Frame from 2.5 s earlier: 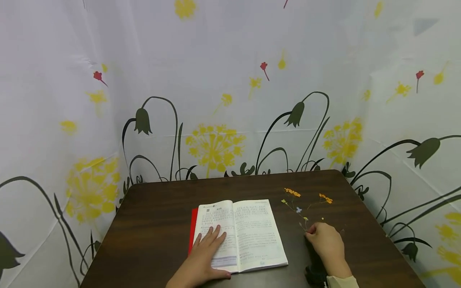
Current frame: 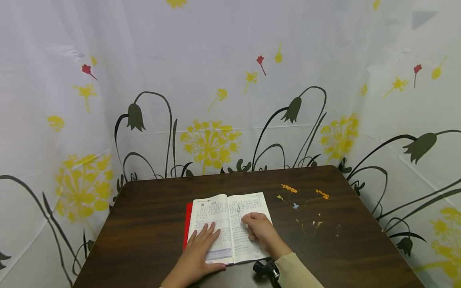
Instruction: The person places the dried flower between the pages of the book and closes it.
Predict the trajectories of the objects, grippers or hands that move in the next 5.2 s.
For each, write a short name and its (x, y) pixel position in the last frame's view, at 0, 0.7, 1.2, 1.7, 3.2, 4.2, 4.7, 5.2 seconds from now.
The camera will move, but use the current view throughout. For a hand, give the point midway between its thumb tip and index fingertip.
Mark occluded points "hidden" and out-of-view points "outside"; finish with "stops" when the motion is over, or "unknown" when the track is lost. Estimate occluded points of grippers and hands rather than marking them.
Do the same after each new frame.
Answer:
left hand: (216, 246) (216, 246) (215, 246) (215, 246) (216, 245) (208, 239) (191, 225) (206, 232)
right hand: (232, 219) (231, 219) (245, 229) (254, 240) (259, 212) (232, 233) (222, 255) (220, 259)

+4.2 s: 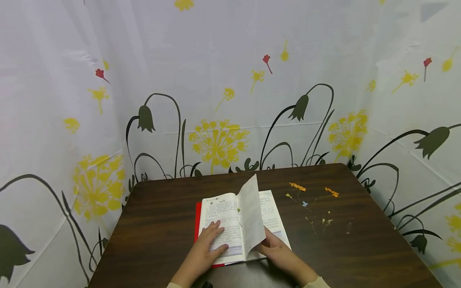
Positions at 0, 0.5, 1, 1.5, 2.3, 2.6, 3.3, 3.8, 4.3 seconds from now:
left hand: (218, 237) (201, 223) (216, 230) unknown
right hand: (242, 231) (232, 252) (231, 256) (232, 256) (249, 248) (288, 215) (304, 224) (302, 223) (301, 226)

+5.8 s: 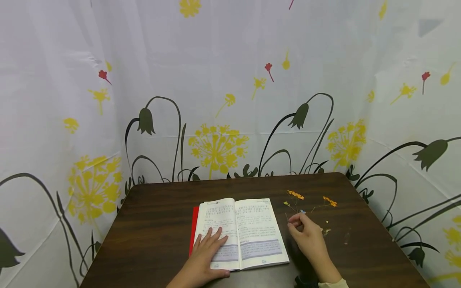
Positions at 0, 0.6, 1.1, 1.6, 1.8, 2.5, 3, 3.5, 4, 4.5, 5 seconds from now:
thin dried sprig with tiny bud: (287, 218) (247, 221) (248, 222) (243, 224) (242, 223) (242, 223) (242, 223) (242, 223) (242, 223) hidden hidden
right hand: (279, 221) (239, 224) (238, 223) (235, 224) (236, 225) (259, 244) (262, 244) (259, 239) (259, 224) unknown

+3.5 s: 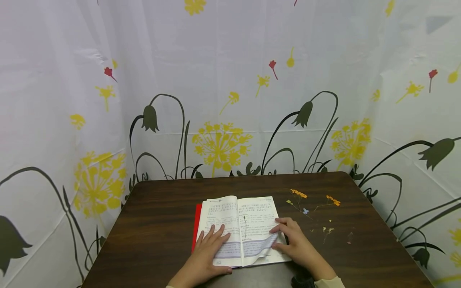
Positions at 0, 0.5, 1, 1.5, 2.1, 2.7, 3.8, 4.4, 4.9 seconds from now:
right hand: (261, 237) (261, 222) unknown

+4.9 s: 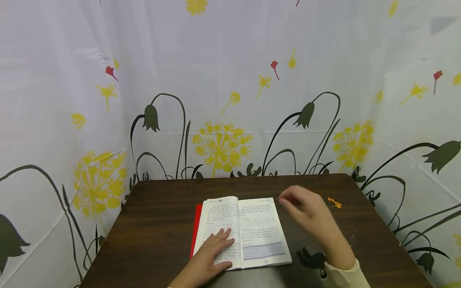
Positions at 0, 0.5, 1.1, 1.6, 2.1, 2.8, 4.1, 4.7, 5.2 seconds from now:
yellow-green dried flower with long stem: (290, 204) (290, 204) (291, 204) (289, 205) (287, 194) (284, 187) (251, 217) (243, 227) (242, 221)
right hand: (270, 203) (292, 199) (292, 211) (294, 215) (288, 207) (281, 199) (245, 231) (243, 242) (240, 246)

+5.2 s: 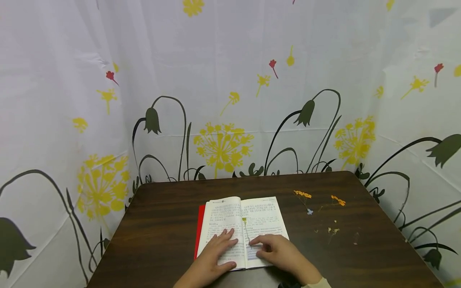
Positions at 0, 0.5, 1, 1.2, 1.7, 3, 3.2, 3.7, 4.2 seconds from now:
yellow-green dried flower with long stem: (244, 221) (256, 216) (244, 218) (244, 218) (244, 218) (244, 218) (244, 218) hidden hidden
right hand: (244, 246) (261, 242) (264, 239) (272, 240) (270, 243) (252, 225) (243, 232) (238, 251) (236, 259)

